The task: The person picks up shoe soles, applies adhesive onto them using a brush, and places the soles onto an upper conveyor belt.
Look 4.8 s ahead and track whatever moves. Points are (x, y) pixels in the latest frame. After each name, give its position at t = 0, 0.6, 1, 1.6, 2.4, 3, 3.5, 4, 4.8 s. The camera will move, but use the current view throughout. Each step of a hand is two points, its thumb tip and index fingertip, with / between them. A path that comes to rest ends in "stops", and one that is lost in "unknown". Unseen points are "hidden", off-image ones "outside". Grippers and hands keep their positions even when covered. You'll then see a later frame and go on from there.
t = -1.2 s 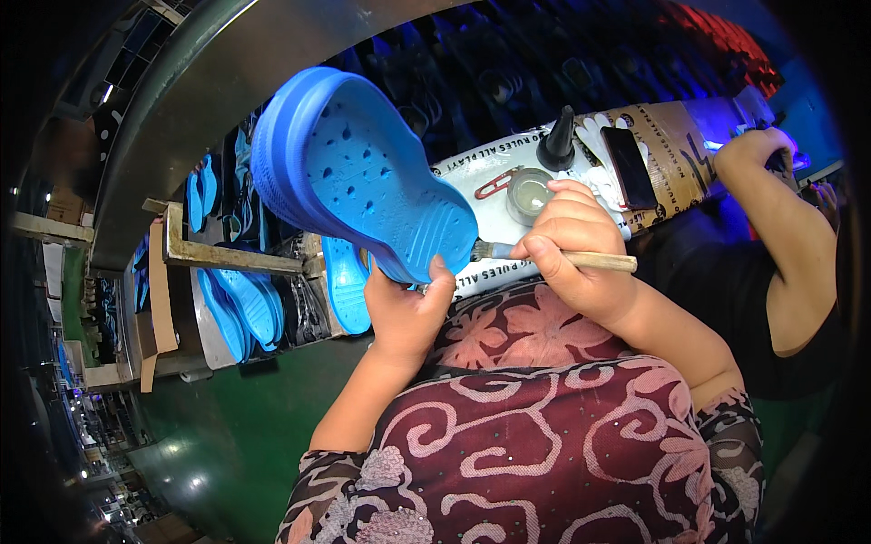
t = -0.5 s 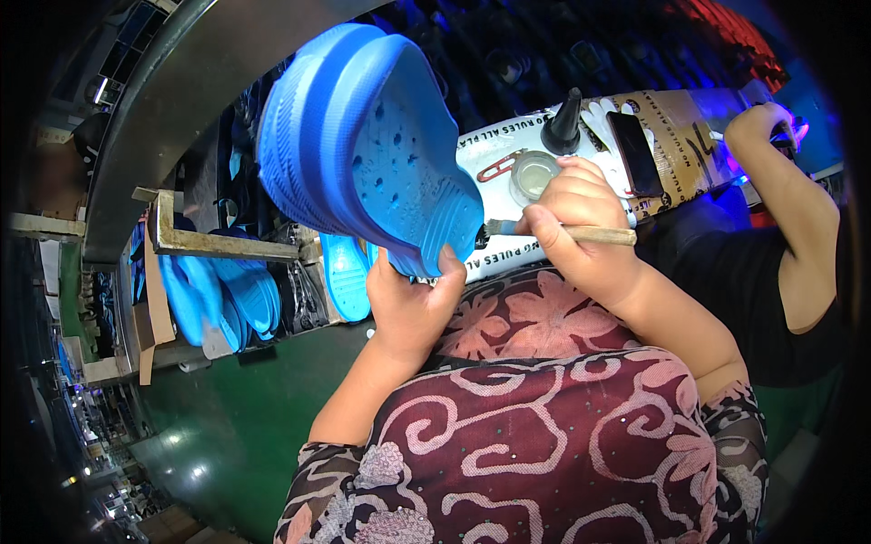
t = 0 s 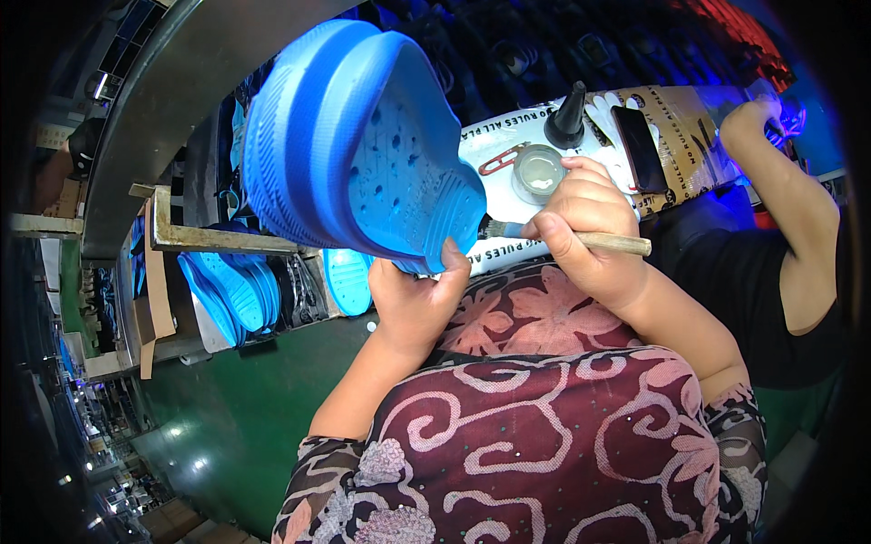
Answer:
blue shoe sole: (367, 152) (414, 179) (393, 152) outside hidden hidden hidden hidden hidden
blue shoe sole: hidden hidden hidden (448, 262) (386, 220) (398, 206) (367, 146) (362, 144) (354, 172)
wooden-handled glue brush: (566, 238) (568, 249) (591, 242) (661, 218) (620, 213) (624, 217) (574, 230) (567, 233) (571, 248)
left hand: (450, 244)/(437, 230) (470, 252)/(460, 225) (452, 236)/(432, 196) unknown
right hand: (530, 229)/(542, 234) (520, 232)/(534, 240) (553, 223)/(567, 231) (656, 195)/(651, 217) (607, 195)/(601, 218) (610, 192)/(603, 213) (544, 210)/(546, 231) (527, 220)/(542, 231) (527, 235)/(543, 244)

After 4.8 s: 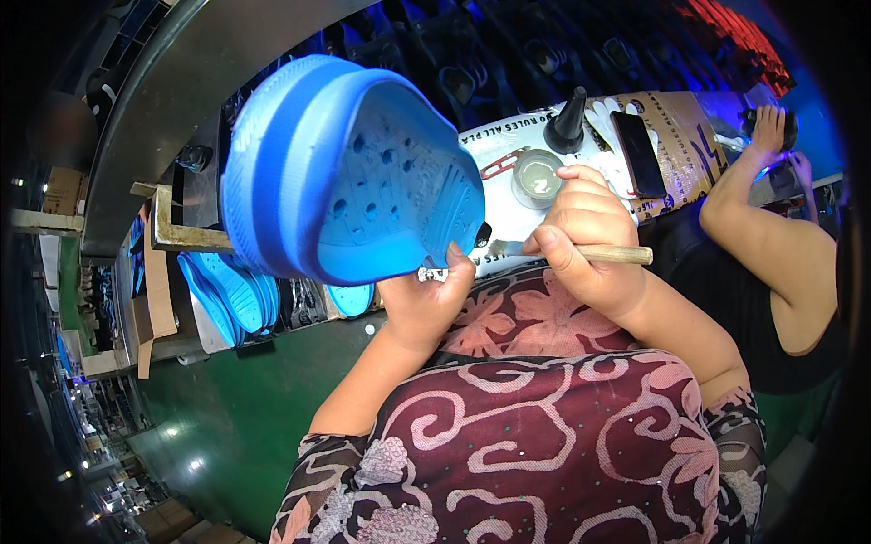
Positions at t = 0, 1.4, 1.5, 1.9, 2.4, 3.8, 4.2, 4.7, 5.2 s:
blue shoe sole: (351, 296) (351, 296) (351, 296) (351, 296) (363, 230) (374, 137) (375, 145) (395, 153) (403, 159)
wooden-handled glue brush: (570, 252) (672, 224) (664, 222) (629, 210) (599, 174) (559, 234) (554, 233) (555, 246) (563, 242)
left hand: (455, 251)/(423, 217) outside (556, 61)/(564, 61) (322, 283)/(309, 277) (336, 274)/(324, 267) (450, 244)/(404, 211) (449, 248)/(407, 214) (453, 243)/(426, 218) (459, 248)/(456, 223)
right hand: (528, 238)/(542, 247) (663, 199)/(652, 218) (655, 199)/(645, 218) (619, 189)/(610, 211) (581, 158)/(581, 170) (532, 218)/(539, 230) (522, 217)/(535, 231) (519, 236)/(533, 242) (522, 228)/(539, 240)

